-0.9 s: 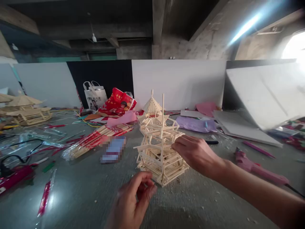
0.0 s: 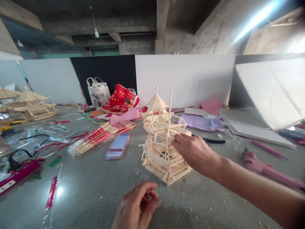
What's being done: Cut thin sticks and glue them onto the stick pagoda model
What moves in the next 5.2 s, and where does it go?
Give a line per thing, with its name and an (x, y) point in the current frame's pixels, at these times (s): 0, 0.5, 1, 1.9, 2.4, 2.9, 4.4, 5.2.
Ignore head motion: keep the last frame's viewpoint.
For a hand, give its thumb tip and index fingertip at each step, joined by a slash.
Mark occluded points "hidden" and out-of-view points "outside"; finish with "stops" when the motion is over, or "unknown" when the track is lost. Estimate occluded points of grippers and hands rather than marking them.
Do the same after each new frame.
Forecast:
left hand: (158, 198)/(158, 190) (153, 194)/(155, 186) (168, 152)/(174, 149) (168, 150)/(178, 140) (155, 141)/(158, 140) (158, 142)/(162, 142) (163, 143)/(164, 139) (200, 173)/(205, 179)

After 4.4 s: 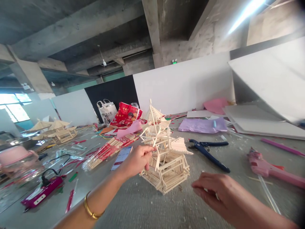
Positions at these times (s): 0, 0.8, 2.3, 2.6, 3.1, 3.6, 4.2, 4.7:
short thin wooden stick: hidden hidden hidden hidden hidden hidden (179, 222) (176, 216)
short thin wooden stick: (261, 181) (261, 181) (261, 181) (261, 181) (261, 181) (261, 181) (238, 196) (213, 213)
left hand: (152, 153)/(156, 149) (174, 179)/(181, 184) (166, 149)/(170, 151) (165, 149)/(168, 150) (166, 148)/(168, 150) (167, 149)/(169, 151) (186, 217)/(179, 212) (178, 208)/(176, 216)
right hand: (198, 189)/(194, 197) (178, 176)/(175, 196) (205, 218)/outside (206, 220)/outside (209, 226)/outside (209, 226)/outside (255, 177)/(264, 185) (205, 191)/(213, 205)

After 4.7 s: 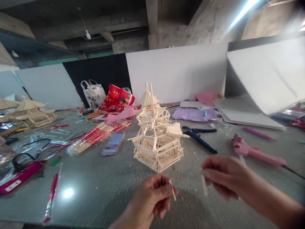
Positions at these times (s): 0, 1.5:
short thin wooden stick: (173, 190) (170, 200)
short thin wooden stick: (204, 185) (172, 196)
left hand: (175, 183)/(172, 190) (175, 198)/(170, 195)
right hand: (201, 167)/(206, 179) (171, 185)/(173, 192)

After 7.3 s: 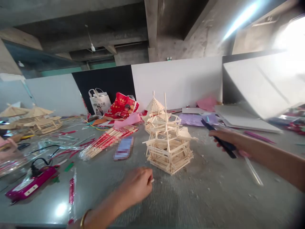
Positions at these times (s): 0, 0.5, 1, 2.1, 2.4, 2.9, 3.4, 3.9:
left hand: (147, 180)/(151, 183) (148, 178)/(150, 181) (178, 145)/(181, 146) (176, 134)/(174, 136) stops

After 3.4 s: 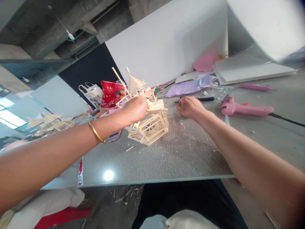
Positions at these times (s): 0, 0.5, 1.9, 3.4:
left hand: (141, 112)/(144, 115) (141, 112)/(144, 114) (143, 113)/(145, 117) (133, 153)/(139, 156)

